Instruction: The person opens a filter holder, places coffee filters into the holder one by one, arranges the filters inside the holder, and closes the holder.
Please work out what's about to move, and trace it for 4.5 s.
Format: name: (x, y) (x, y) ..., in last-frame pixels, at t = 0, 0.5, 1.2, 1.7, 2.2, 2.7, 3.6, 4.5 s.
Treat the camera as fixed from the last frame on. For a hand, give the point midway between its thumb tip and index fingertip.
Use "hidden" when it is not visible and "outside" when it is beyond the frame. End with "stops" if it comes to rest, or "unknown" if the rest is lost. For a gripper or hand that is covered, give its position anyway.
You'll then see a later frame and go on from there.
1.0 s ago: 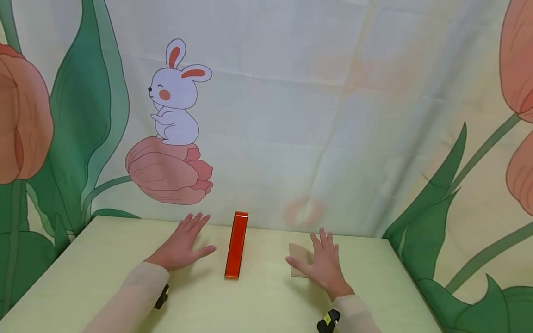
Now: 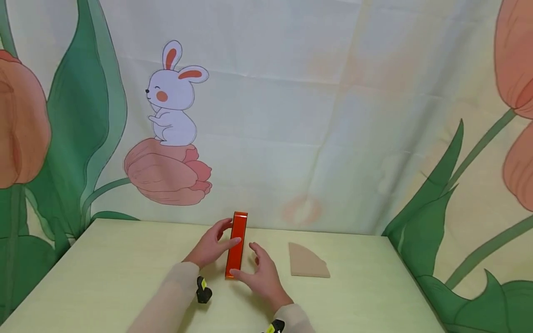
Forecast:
orange filter holder with translucent lid: (236, 246) (236, 246) (238, 245) (238, 245) (241, 251) (244, 260) (248, 281) (245, 285)
left hand: (235, 222) (238, 218) (242, 221) (241, 221) (240, 224) (240, 238) (241, 269) (239, 274)
right hand: (239, 245) (233, 241) (231, 242) (232, 242) (240, 245) (245, 252) (251, 270) (249, 274)

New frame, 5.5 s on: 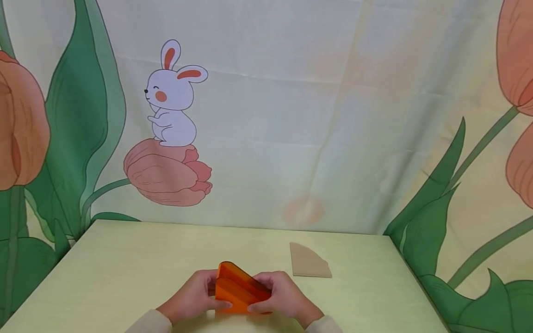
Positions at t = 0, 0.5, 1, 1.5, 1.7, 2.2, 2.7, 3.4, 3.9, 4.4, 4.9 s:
right hand: (242, 282) (241, 282) (235, 271) (221, 258) (220, 261) (236, 256) (264, 253) (284, 260) (290, 262) (294, 267) (296, 256)

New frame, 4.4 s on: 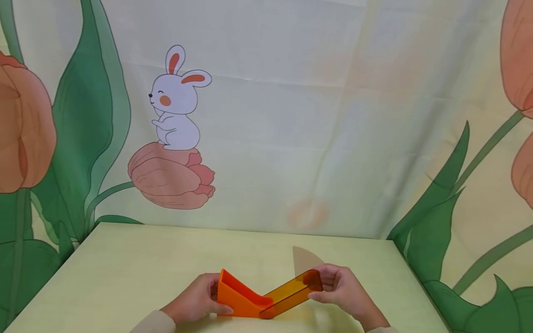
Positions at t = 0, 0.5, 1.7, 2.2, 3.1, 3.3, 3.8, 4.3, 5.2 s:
right hand: (296, 271) (299, 260) (298, 246) (298, 247) (297, 246) (297, 246) (297, 245) (296, 246) (300, 240)

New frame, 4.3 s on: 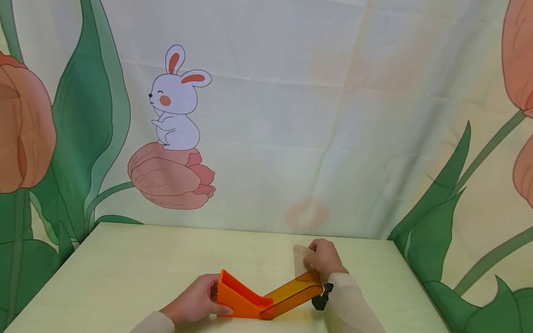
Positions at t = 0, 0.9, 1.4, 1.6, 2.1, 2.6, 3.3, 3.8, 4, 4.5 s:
brown paper coffee filter: (302, 259) (309, 259) (307, 255) (305, 252) (292, 249) (272, 256) (256, 279) (250, 288) (249, 292) (241, 290)
right hand: (296, 247) (300, 240) (298, 238) (297, 237) (286, 232) (269, 237) (252, 257) (244, 269) (241, 273) (238, 281)

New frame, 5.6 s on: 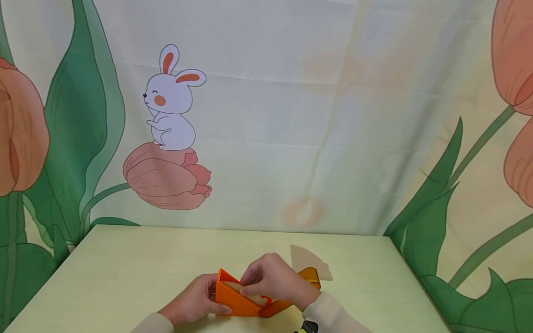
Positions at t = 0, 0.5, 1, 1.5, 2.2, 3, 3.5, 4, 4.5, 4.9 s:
brown paper coffee filter: (310, 262) (310, 262) (310, 262) (310, 262) (310, 262) (301, 258) stops
right hand: (237, 276) (238, 275) (239, 276) (259, 249) (292, 235) (296, 248) stops

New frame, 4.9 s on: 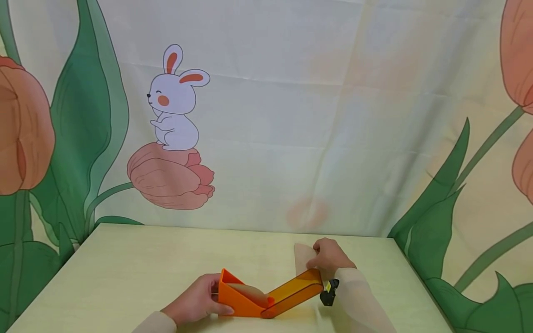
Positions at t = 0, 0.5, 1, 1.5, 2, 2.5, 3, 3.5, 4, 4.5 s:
brown paper coffee filter: (305, 258) (305, 259) (305, 257) (306, 257) (309, 256) (305, 248) (296, 246) (278, 251) (263, 261) (255, 271)
right hand: (298, 250) (299, 249) (298, 247) (299, 247) (300, 240) (298, 233) (289, 230) (275, 234) (262, 244) (253, 253)

